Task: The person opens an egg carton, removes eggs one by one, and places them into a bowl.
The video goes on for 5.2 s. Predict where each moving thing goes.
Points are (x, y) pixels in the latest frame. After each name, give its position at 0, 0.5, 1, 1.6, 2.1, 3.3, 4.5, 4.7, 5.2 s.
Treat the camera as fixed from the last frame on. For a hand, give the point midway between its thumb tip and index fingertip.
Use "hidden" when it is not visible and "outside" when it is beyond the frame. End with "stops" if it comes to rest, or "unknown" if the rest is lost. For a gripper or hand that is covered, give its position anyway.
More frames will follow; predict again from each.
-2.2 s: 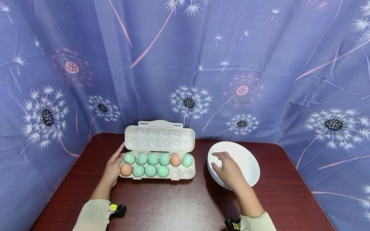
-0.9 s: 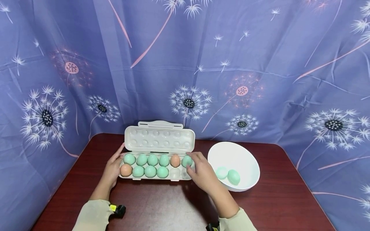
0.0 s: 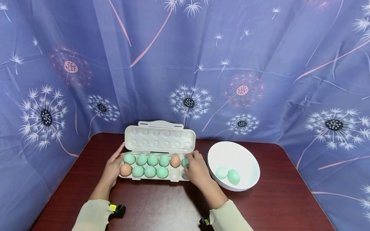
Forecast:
mint green egg: (185, 162) (185, 163) (185, 162) (185, 162) (186, 161) (199, 156) (221, 165) (221, 168) (223, 171)
right hand: (188, 161) (188, 162) (188, 162) (189, 163) (189, 162) (200, 154) (221, 163) (222, 167) (223, 170)

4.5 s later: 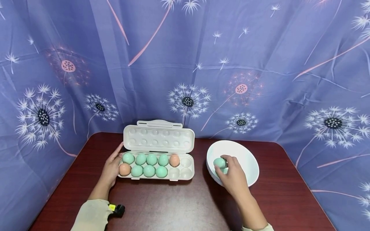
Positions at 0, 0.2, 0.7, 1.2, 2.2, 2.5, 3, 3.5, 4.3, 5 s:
mint green egg: (220, 164) (220, 167) (222, 170) (221, 172) (222, 174) (221, 174) (221, 174) (222, 174) hidden hidden
right hand: (221, 162) (221, 166) (222, 169) (222, 172) (223, 175) (224, 175) (224, 175) (226, 173) (219, 160) (207, 158)

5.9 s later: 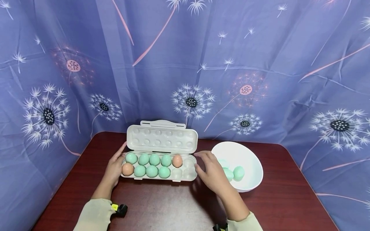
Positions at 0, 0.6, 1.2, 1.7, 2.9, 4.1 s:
right hand: (197, 160) (189, 159) (183, 158) (178, 158) (179, 162) (180, 161)

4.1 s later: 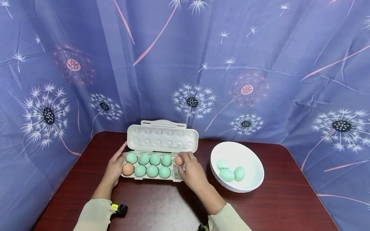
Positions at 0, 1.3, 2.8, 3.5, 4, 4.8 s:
brown egg: (179, 160) (200, 155) (218, 162) (217, 164) stops
right hand: (180, 161) (201, 154) (220, 161) (219, 164) stops

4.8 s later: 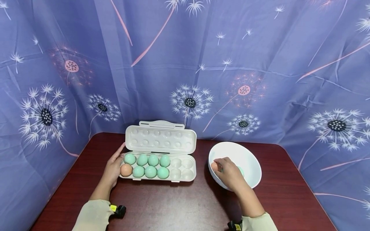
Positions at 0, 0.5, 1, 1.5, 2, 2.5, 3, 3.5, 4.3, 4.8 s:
right hand: (216, 165) (218, 167) (217, 165) (217, 165) (218, 160) (211, 154) (197, 157) (185, 160) (170, 166) (166, 168)

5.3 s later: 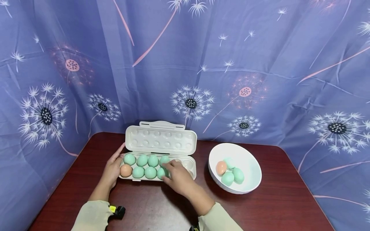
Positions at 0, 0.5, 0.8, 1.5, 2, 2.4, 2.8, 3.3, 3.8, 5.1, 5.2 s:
mint green egg: (162, 173) (162, 174) (162, 174) (166, 170) (171, 167) (177, 165) (187, 158) (202, 154) (213, 154) (216, 165) (216, 166)
right hand: (163, 171) (163, 172) (164, 172) (167, 169) (172, 166) (179, 164) (189, 158) (204, 153) (216, 153) (218, 164) (218, 164)

